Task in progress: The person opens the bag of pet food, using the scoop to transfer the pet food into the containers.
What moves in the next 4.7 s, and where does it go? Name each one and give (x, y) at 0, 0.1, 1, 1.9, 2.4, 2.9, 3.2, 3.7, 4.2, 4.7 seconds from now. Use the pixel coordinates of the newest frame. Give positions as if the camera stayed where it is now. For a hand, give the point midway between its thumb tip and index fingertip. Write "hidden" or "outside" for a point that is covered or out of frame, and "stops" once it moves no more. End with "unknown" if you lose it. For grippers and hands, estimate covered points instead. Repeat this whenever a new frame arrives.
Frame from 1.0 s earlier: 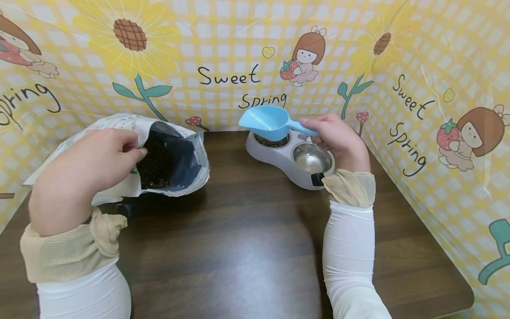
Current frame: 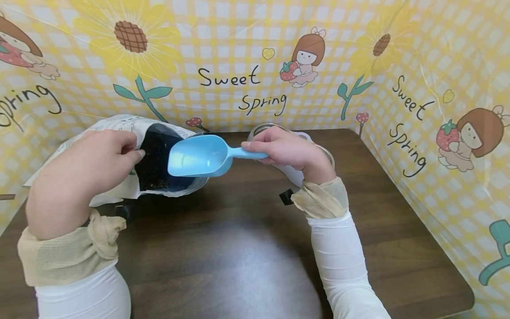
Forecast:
blue plastic scoop: (207, 156) (202, 158) (171, 154) (174, 160) (174, 168) stops
right hand: (245, 155) (238, 156) (183, 168) (183, 172) (184, 178) (185, 175) (185, 176) (187, 176) (189, 174) (192, 171)

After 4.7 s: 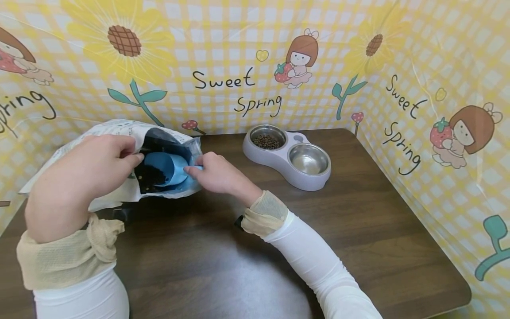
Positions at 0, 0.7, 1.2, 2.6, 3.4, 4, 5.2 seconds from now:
blue plastic scoop: (169, 170) (169, 168) (169, 168) (178, 158) (219, 144) (270, 132) (331, 142)
left hand: (131, 161) (131, 159) (129, 158) (121, 152) (117, 151) (116, 151) (120, 154)
right hand: (187, 173) (190, 171) (192, 170) (212, 158) (257, 145) (302, 136) (352, 153)

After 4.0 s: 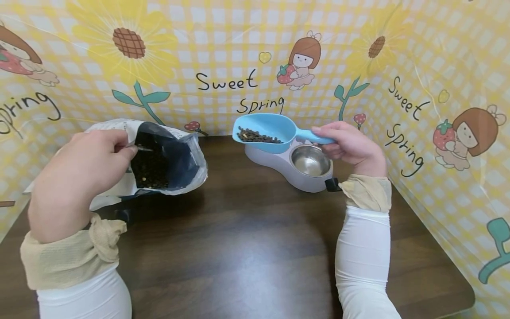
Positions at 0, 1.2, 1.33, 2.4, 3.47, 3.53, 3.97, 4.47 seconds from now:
blue plastic scoop: (273, 133) (333, 143) (332, 145) (328, 152) (324, 156) (324, 156) (327, 155) (331, 153)
left hand: (121, 152) (125, 155) (126, 155) (128, 156) stops
right hand: (305, 138) (355, 154) (353, 156) (349, 159) (341, 157) (341, 157) (342, 157) (344, 155)

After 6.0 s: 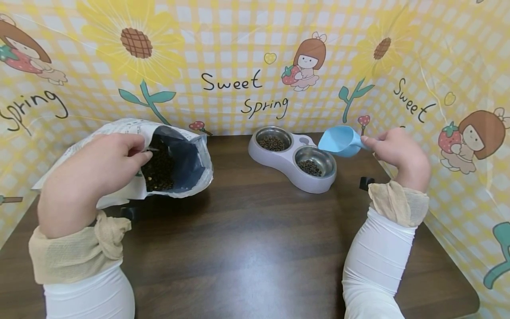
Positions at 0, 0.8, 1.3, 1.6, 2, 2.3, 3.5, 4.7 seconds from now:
blue plastic scoop: (343, 142) (294, 136) (212, 162) (194, 164) (180, 157) (178, 158) (178, 165) (179, 172)
right hand: (359, 148) (321, 141) (249, 159) (221, 167) (191, 173) (187, 173) (184, 177) (189, 180)

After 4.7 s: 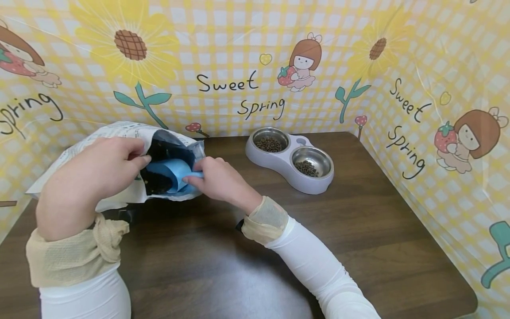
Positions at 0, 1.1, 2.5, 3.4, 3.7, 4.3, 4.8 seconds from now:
blue plastic scoop: (175, 174) (174, 174) (172, 171) (172, 168) (173, 168) (173, 166) (179, 164)
left hand: (138, 162) (137, 162) (134, 161) (132, 159) (132, 159) (131, 158) (129, 157)
right hand: (185, 182) (190, 177) (195, 174) (200, 171) (200, 171) (204, 168) (213, 164)

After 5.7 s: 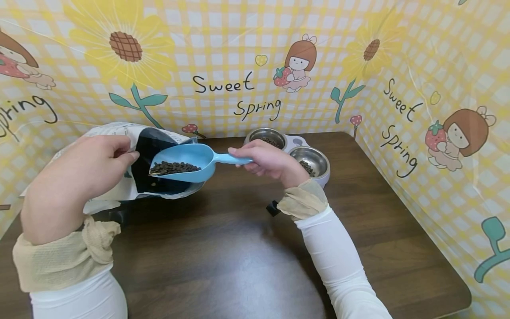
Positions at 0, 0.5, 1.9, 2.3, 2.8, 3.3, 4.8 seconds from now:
blue plastic scoop: (190, 163) (221, 153) (335, 140) (333, 146) (330, 152) (329, 152) (327, 155)
right hand: (227, 159) (258, 149) (358, 150) (354, 155) (350, 159) (349, 160) (345, 158)

